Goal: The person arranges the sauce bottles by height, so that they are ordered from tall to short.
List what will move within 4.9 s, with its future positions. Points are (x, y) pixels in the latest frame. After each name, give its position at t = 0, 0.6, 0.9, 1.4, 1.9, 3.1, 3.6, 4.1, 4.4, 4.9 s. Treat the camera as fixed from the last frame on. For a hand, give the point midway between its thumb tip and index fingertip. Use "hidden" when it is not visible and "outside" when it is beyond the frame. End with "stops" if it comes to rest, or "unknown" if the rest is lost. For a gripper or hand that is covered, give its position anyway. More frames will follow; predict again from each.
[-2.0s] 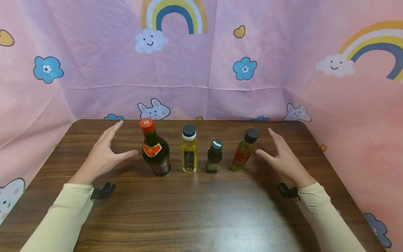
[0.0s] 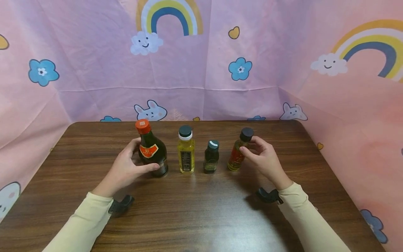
dark green bottle with red cap: (152, 152) (152, 152) (153, 152) (153, 151) (152, 150) (157, 128) (158, 120) (160, 113) stops
left hand: (148, 152) (148, 151) (148, 150) (148, 150) (147, 148) (151, 126) (151, 116) (153, 111) stops

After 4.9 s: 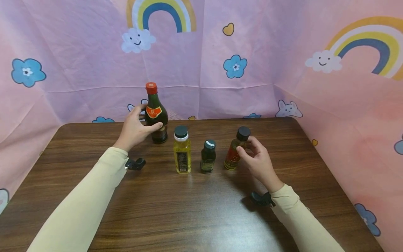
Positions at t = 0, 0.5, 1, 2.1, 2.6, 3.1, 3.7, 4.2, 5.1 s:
left hand: (149, 112) (148, 113) (147, 115) (144, 116) (140, 124) (165, 144) (173, 150) stops

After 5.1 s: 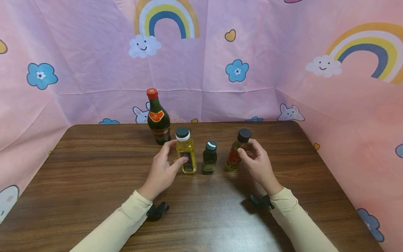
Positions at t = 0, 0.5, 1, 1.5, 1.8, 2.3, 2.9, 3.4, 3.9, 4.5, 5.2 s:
square yellow oil bottle with black label: (186, 151) (187, 131) (187, 124) stops
round oil bottle with red label and black cap: (237, 151) (238, 150) (238, 151) (237, 151) (238, 151) (237, 150) (238, 150) (238, 152) (246, 146) (234, 129) (212, 128)
left hand: (177, 149) (179, 130) (179, 120) (177, 121) stops
right hand: (233, 146) (232, 145) (232, 146) (232, 145) (232, 146) (233, 145) (233, 146) (233, 146) (242, 138) (228, 123) (207, 122)

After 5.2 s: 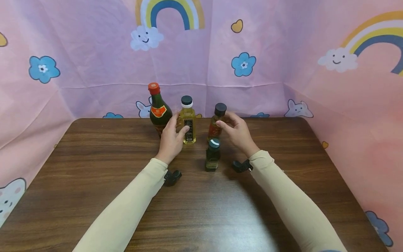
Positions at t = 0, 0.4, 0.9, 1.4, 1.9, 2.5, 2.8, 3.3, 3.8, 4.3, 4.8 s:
right hand: (210, 119) (207, 118) (207, 117) (225, 126) (220, 151) (209, 147) (206, 150) (206, 151) (206, 150) (206, 152) (207, 154)

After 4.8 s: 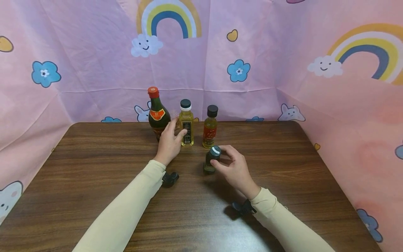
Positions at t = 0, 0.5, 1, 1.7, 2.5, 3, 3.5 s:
small dark green bottle: (212, 160) (218, 153) (229, 149) (234, 137) (230, 134) stops
right hand: (205, 156) (212, 148) (225, 144) (229, 131) (224, 126) (224, 126) (230, 127)

